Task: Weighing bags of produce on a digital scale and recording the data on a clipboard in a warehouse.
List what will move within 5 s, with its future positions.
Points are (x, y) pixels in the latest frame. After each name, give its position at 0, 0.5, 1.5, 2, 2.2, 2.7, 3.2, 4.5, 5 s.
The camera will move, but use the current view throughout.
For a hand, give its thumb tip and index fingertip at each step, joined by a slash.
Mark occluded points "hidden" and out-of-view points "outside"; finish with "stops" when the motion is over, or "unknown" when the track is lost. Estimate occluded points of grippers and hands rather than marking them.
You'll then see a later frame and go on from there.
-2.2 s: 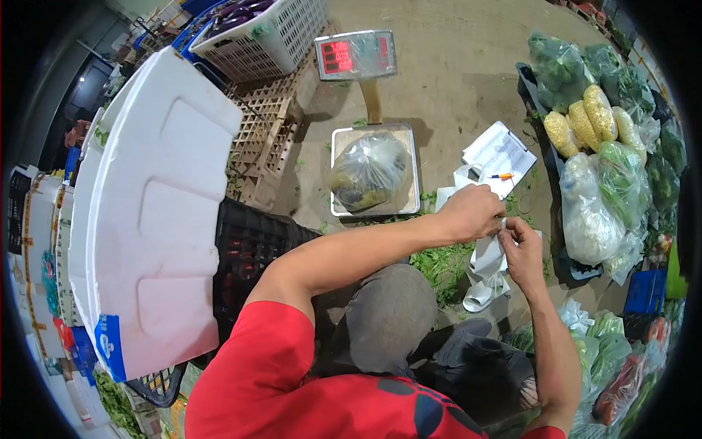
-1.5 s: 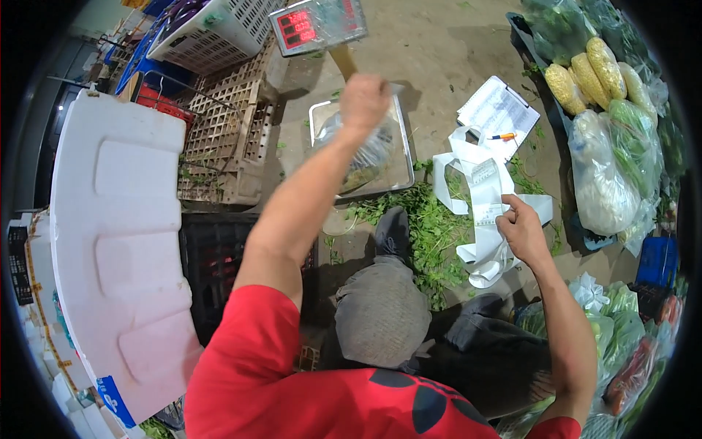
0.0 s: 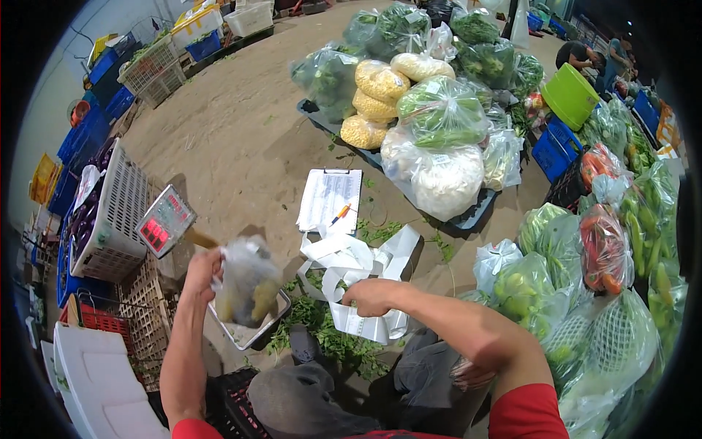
clear bag of brownish produce: (247, 283) (399, 49) (426, 74) stops
long white label strip: (356, 280) (376, 260) (347, 245) (356, 358) stops
blue clipboard with printed sheets: (330, 201) (330, 201) (330, 206) (336, 207) (335, 205) (334, 195) (304, 213) (291, 245) (289, 246)
orange and blue pen: (341, 214) (341, 214) (341, 214) (341, 214) (341, 214) (341, 214) (353, 228) (476, 269) (487, 271)
left hand: (222, 253)/(220, 260) outside (303, 233)/(298, 237) (310, 232)/(300, 233) (310, 233)/(302, 233) (305, 217)/(308, 215) (282, 259)/(284, 247) (236, 304)/(237, 270) (235, 305)/(235, 272)
right hand: (367, 309)/(349, 306) (377, 313)/(362, 311) (432, 281)/(427, 280) (374, 236)/(375, 234) (359, 231)/(364, 235) (365, 219)/(363, 216) (339, 247)/(359, 249) (423, 262)/(387, 237) (513, 219)/(466, 273)

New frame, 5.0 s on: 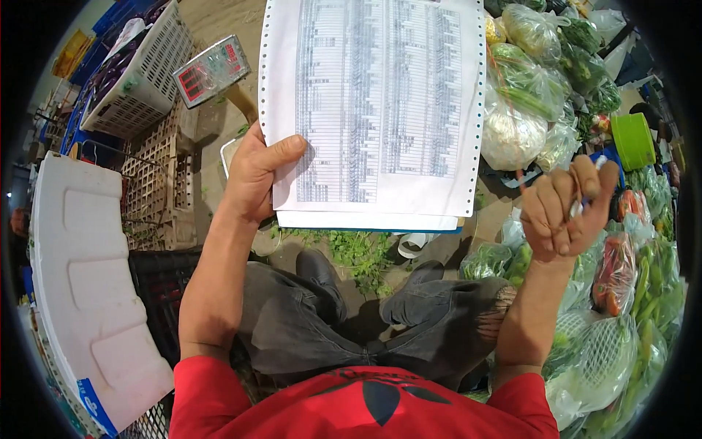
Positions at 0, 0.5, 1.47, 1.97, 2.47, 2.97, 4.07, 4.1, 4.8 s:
blue clipboard with printed sheets: (373, 108) (371, 103) (382, 111) (387, 115) (389, 116) (388, 116) stops
orange and blue pen: (581, 200) (596, 202) (509, 211) (508, 212) (506, 211) (511, 207) (520, 184) stops
right hand: (615, 166)/(588, 182) (611, 200)/(566, 142) (461, 186)/(471, 172) (461, 189)/(470, 173) (459, 187)/(467, 172) (462, 182)/(471, 169) (489, 153)/(477, 142) (488, 154)/(477, 142) (486, 158)/(475, 150)

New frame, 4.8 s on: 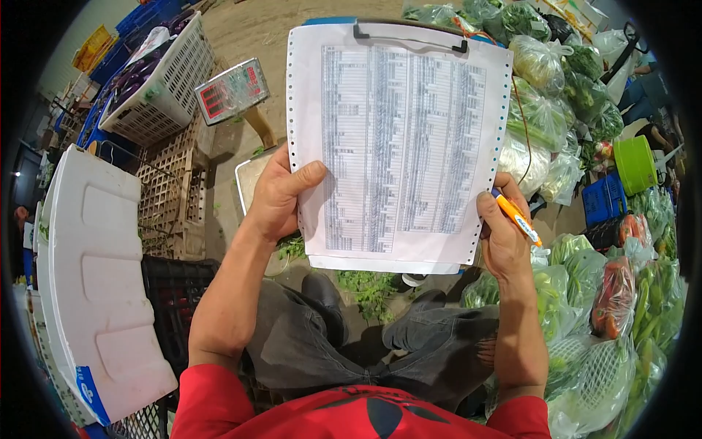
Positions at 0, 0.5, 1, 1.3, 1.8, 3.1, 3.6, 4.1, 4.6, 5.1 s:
blue clipboard with printed sheets: (397, 147) (395, 148) (396, 149) (395, 152) (394, 156) (421, 151) (423, 139) (420, 138) (385, 154) (396, 173)
orange and blue pen: (516, 217) (515, 216) (515, 217) (515, 216) (516, 214) (536, 209) (538, 209) (533, 216) (554, 212) (524, 197)
right hand: (485, 191)/(476, 184) (484, 191)/(475, 182) (484, 192)/(476, 182) (484, 194)/(474, 184) (484, 189)/(476, 179) (511, 184)/(504, 165) (513, 182)/(508, 170) (508, 188)/(499, 174) (556, 179)/(530, 151) (488, 162)/(494, 147)

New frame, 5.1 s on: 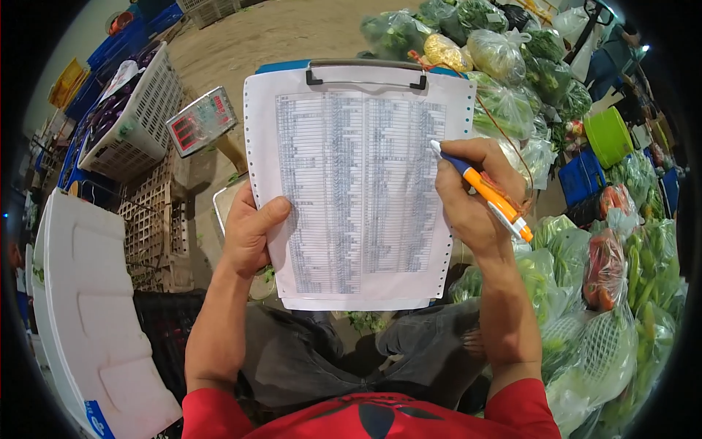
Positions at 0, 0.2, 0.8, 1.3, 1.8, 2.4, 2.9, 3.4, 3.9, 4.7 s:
orange and blue pen: (484, 191) (491, 192) (492, 196) (488, 195) (494, 194) (491, 194) (488, 193) (507, 192) (504, 186) (492, 193)
right hand: (444, 163)/(447, 148) (450, 162)/(455, 149) (446, 173)/(453, 160) (444, 173)/(448, 160) (448, 171)/(453, 160) (446, 172)/(451, 160) (444, 172)/(449, 159) (464, 164)/(466, 151) (484, 152)/(480, 139) (459, 160)/(451, 157)

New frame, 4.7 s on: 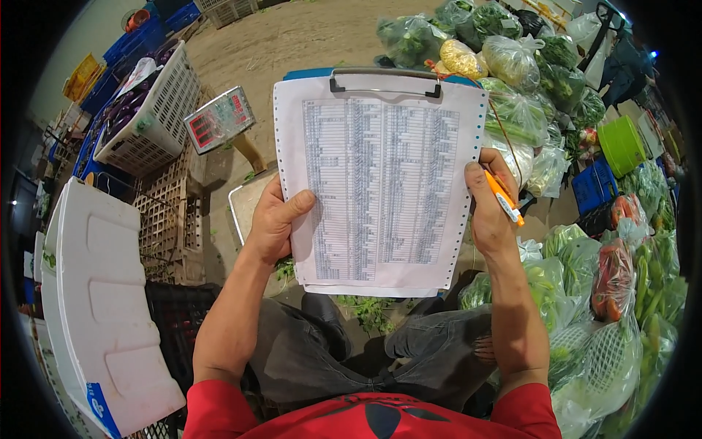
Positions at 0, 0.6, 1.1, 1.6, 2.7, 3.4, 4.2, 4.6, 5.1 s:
blue clipboard with printed sheets: (377, 184) (378, 184) (381, 185) (381, 182) (383, 183) (385, 182) (407, 201) stops
orange and blue pen: (502, 198) (502, 197) (500, 191) (500, 190) (501, 187) (504, 188) (464, 216) (461, 216) (484, 220)
left hand: (311, 194)/(317, 167) (312, 194)/(319, 168) (317, 197)/(324, 171) (321, 198)/(329, 171) (322, 198)/(332, 170) (325, 198)/(333, 170) (355, 215)/(361, 185) stops
right hand: (471, 164)/(463, 161) (473, 165)/(463, 160) (472, 161)/(461, 159) (475, 160)/(463, 157) (472, 161)/(465, 157) (476, 158)/(465, 153) (425, 196)/(429, 181) (421, 197)/(426, 185) (447, 183)/(446, 170)

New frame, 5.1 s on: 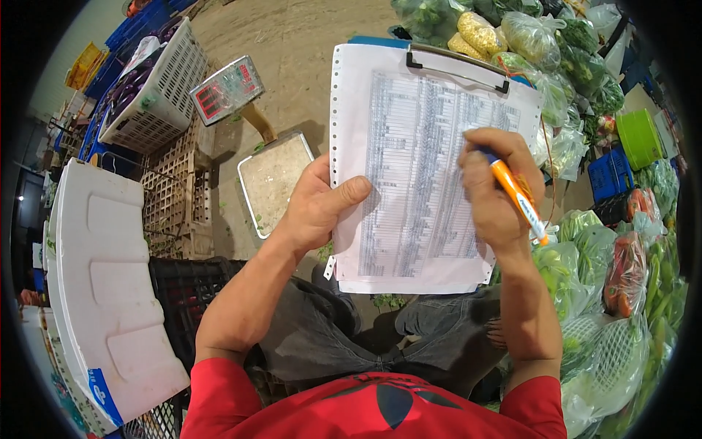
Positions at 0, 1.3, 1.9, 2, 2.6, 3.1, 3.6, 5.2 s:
blue clipboard with printed sheets: (428, 170) (414, 152) (413, 154) (413, 154) (414, 156) (419, 154) (419, 153) (423, 151)
orange and blue pen: (513, 194) (542, 163) (543, 163) (542, 162) (546, 162) (548, 161) stops
left hand: (370, 181)/(377, 151) (349, 167)/(357, 138) (349, 163)/(358, 137) (348, 163)/(357, 136) (351, 170)/(358, 141) (354, 177)/(359, 141) (356, 176)/(361, 142) (357, 185)/(366, 152)
right hand: (474, 151)/(473, 136) (513, 127)/(504, 127) (513, 126)/(501, 120) (512, 126)/(500, 120) (518, 128)/(505, 119) (521, 127)/(506, 119) (520, 127)/(507, 119) (525, 125)/(512, 118)

